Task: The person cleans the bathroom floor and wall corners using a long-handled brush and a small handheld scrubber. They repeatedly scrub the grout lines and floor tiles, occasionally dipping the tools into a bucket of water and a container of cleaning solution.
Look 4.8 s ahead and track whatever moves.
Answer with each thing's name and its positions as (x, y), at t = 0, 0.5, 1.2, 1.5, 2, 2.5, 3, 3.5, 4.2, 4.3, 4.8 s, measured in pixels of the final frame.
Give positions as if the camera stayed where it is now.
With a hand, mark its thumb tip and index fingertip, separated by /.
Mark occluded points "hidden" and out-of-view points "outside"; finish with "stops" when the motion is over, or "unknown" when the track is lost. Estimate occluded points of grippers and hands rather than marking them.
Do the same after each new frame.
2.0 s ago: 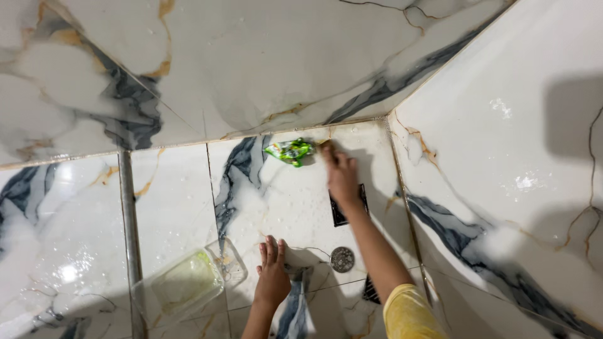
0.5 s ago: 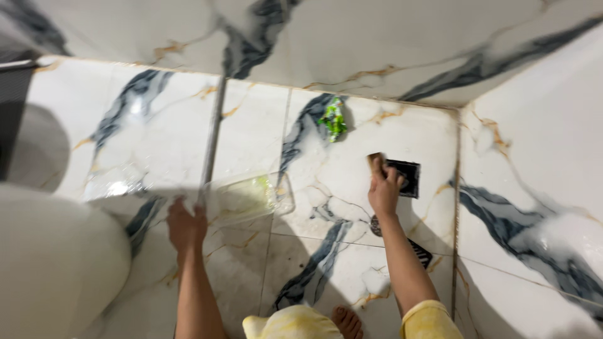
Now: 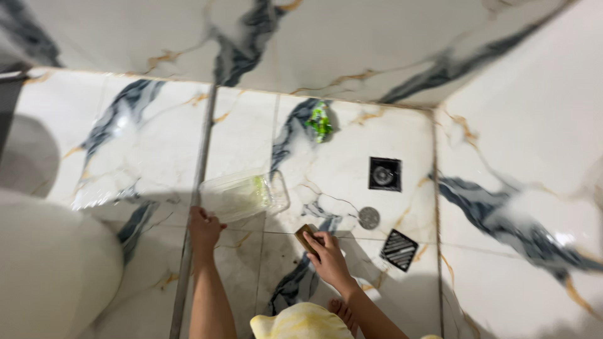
small wooden scrub brush: (307, 239) (329, 243) stops
clear plastic container: (236, 197) (320, 179) (455, 205) (467, 154) (484, 122) (458, 259) (452, 250) (462, 314) (327, 203) (294, 208) (281, 221)
left hand: (211, 214)/(206, 213) (288, 185)/(283, 180) (444, 195)/(447, 173) (461, 144)/(468, 112) (477, 113)/(486, 77) (475, 236)/(467, 220) (466, 229)/(452, 223) (488, 304)/(472, 287) (288, 218)/(284, 216) (264, 230)/(259, 228) (229, 277)/(213, 272)
right hand: (308, 252)/(306, 231) (363, 265)/(368, 247) (403, 299)/(412, 284) (402, 301)/(410, 286) (402, 299)/(409, 285) (409, 330)/(418, 316) outside outside (383, 294)/(384, 277) (373, 277)/(372, 262) (299, 269)/(292, 257)

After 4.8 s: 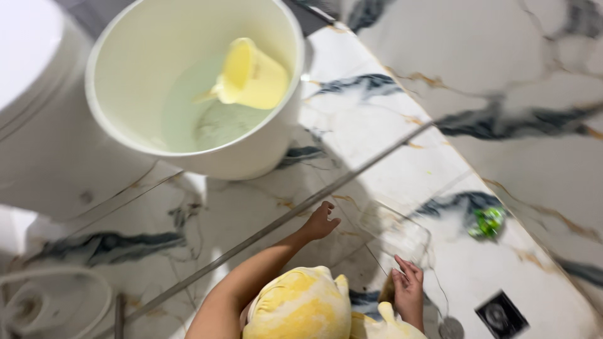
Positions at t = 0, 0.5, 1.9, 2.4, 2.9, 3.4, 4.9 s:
left hand: (339, 220)/(331, 207) (222, 249)/(218, 242) outside outside outside outside outside
right hand: (395, 270)/(396, 257) (320, 213)/(313, 203) outside outside outside outside outside

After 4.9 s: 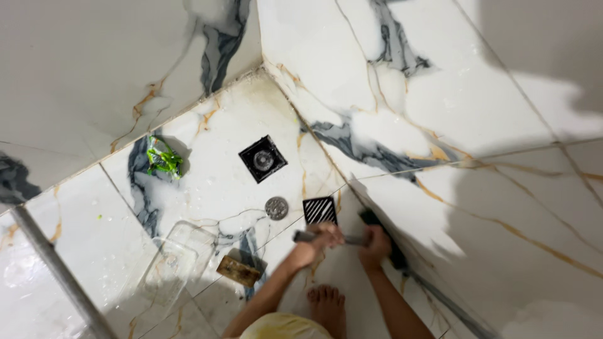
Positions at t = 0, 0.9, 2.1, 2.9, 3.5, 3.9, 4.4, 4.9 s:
long-handled green brush: (362, 240) (336, 183) (387, 217) (363, 227) (367, 223) (380, 232) (339, 230) (338, 237)
left hand: (336, 231)/(341, 244) (310, 182)/(308, 200) (360, 215)/(362, 222) (361, 217)/(360, 228) (330, 219)/(334, 242) (345, 219)/(350, 232) (294, 214)/(299, 236) (292, 217)/(292, 241)
right hand: (366, 230)/(366, 229) (329, 182)/(333, 181) (393, 218)/(391, 217) (362, 232)/(360, 234) (363, 217)/(368, 219) (371, 215)/(371, 220) (346, 210)/(350, 221) (342, 230)/(349, 233)

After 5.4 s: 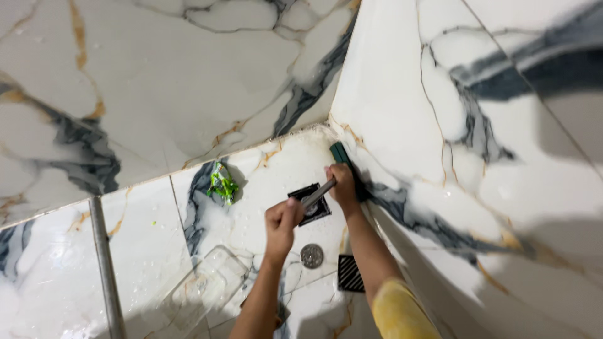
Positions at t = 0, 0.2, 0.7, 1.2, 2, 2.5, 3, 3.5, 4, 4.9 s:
long-handled green brush: (332, 183) (364, 225) (337, 159) (318, 143) (327, 162) (321, 142) (314, 139) (318, 139) (321, 136) (308, 181)
left hand: (297, 203)/(292, 225) (320, 220)/(315, 241) (313, 168)/(309, 187) (292, 151)/(286, 171) (287, 146)/(285, 168) (291, 136)/(287, 159) (276, 128)/(277, 150) (300, 151)/(297, 166) (299, 129)/(300, 151) (288, 192)/(285, 209)
right hand: (330, 173)/(334, 179) (358, 205)/(358, 212) (335, 162)/(338, 167) (319, 140)/(323, 147) (329, 154)/(330, 161) (323, 143)/(323, 147) (319, 140)/(322, 149) (320, 140)/(322, 148) (317, 140)/(318, 147) (304, 177)/(307, 186)

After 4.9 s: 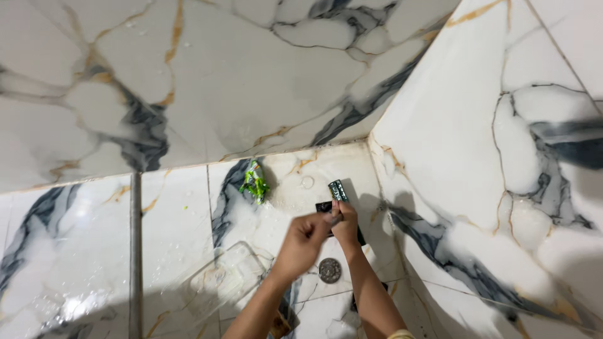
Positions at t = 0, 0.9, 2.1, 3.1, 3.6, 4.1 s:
long-handled green brush: (340, 209) (360, 277) (353, 188) (354, 188) (352, 169) (340, 164)
left hand: (323, 218)/(318, 234) (262, 224)/(268, 250) (262, 186)/(266, 204) (273, 193)/(273, 212) (302, 166)/(302, 191) (343, 207)/(331, 218)
right hand: (333, 202)/(334, 212) (374, 260)/(376, 259) (358, 180)/(357, 176) (356, 177)/(355, 177) (347, 163)/(347, 164) (323, 159)/(324, 158)

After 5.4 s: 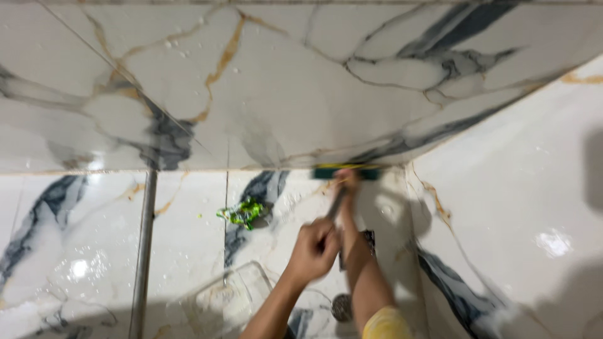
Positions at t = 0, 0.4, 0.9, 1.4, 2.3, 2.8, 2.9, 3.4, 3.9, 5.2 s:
long-handled green brush: (343, 183) (346, 178) (330, 176) (352, 173) (366, 176) (405, 208) (403, 196) (404, 197) (388, 191) (387, 193)
left hand: (338, 233)/(326, 244) (369, 211)/(364, 216) (310, 212)/(304, 230) (331, 206)/(323, 224) (348, 202)/(338, 221) (346, 188)/(348, 208) (351, 178)/(351, 204) (355, 180)/(349, 207) (390, 179)/(382, 206) (383, 211)/(388, 221)
right hand: (339, 171)/(339, 173) (339, 168)/(341, 169) (327, 171)/(326, 171) (347, 167)/(350, 169) (358, 164)/(363, 165) (403, 211)/(407, 197) (402, 196)/(406, 186) (400, 199)/(404, 190) (381, 188)/(384, 181) (369, 195)/(372, 188)

